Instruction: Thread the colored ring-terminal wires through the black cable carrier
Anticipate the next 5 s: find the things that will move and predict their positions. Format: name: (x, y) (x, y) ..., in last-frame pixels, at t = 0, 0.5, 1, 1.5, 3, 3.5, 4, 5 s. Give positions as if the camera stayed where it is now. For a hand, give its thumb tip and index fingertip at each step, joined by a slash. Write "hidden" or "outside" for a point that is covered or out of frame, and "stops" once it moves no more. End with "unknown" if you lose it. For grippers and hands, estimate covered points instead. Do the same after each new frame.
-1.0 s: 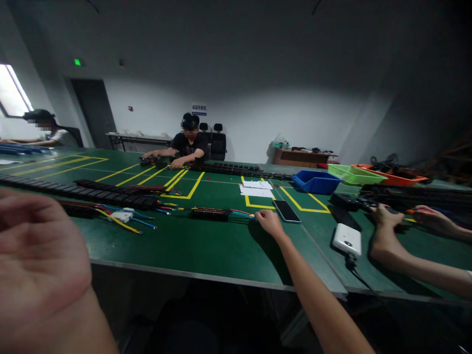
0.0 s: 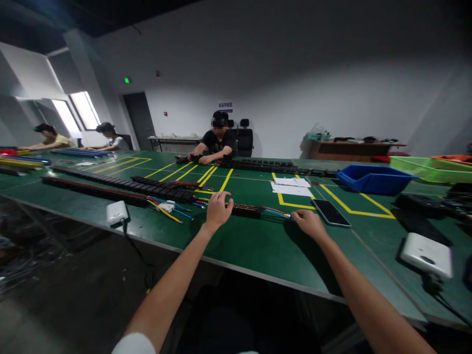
left hand: (230, 199)/(230, 197) (236, 203)/(234, 205) stops

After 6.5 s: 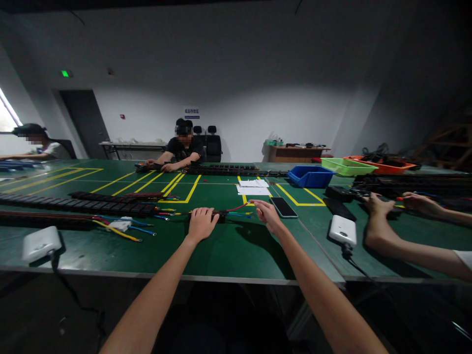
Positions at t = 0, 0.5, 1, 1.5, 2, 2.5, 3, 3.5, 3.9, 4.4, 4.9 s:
right hand: (254, 202)/(250, 202) (252, 208)/(254, 218) (255, 199)/(250, 206) (255, 201)/(250, 207) (253, 206)/(252, 216) (252, 205)/(249, 202) (251, 205)/(252, 215) (252, 206)/(251, 212) (253, 203)/(249, 201) (253, 207)/(251, 211) (253, 209)/(253, 215)

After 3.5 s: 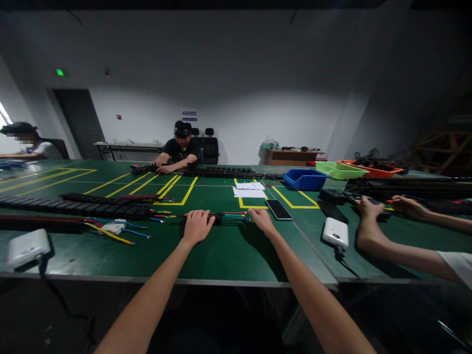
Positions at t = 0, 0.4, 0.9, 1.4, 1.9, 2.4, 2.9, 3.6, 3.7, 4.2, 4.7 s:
right hand: (248, 208)/(247, 215) (249, 206)/(245, 204) (249, 209)/(247, 213) (248, 211)/(248, 218) (250, 206)/(245, 206) (249, 209)/(245, 209) (249, 215)/(249, 221) (249, 211)/(247, 215) (249, 214)/(248, 219) (250, 204)/(245, 206) (249, 211)/(249, 220)

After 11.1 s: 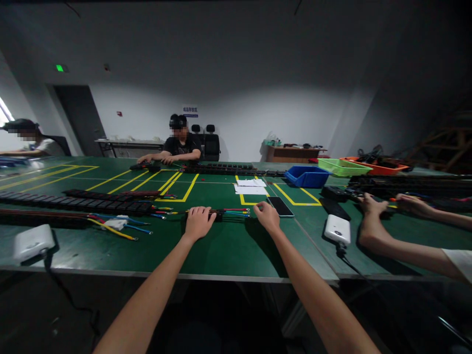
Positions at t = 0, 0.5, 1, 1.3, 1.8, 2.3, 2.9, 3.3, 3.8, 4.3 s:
right hand: (256, 207)/(258, 208) (272, 208)/(286, 205) (272, 207)/(283, 199) (279, 203)/(287, 204) (284, 208)/(295, 211) (281, 211)/(291, 212) (258, 199)/(259, 201) (250, 204)/(248, 206) (247, 204)/(247, 211) (246, 201)/(245, 195)

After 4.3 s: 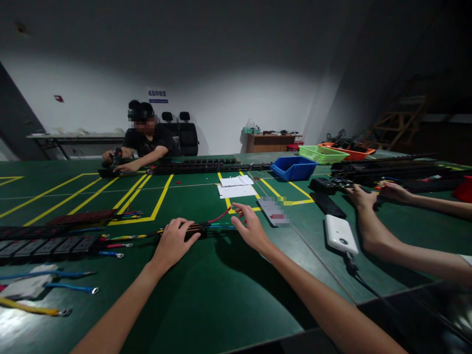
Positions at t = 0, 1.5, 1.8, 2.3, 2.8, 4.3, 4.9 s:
right hand: (235, 216)/(232, 206) (235, 215)/(229, 206) (238, 214)/(236, 212) (237, 213)/(235, 214) (238, 214)/(235, 213) (234, 218)/(234, 227) (233, 217)/(230, 206)

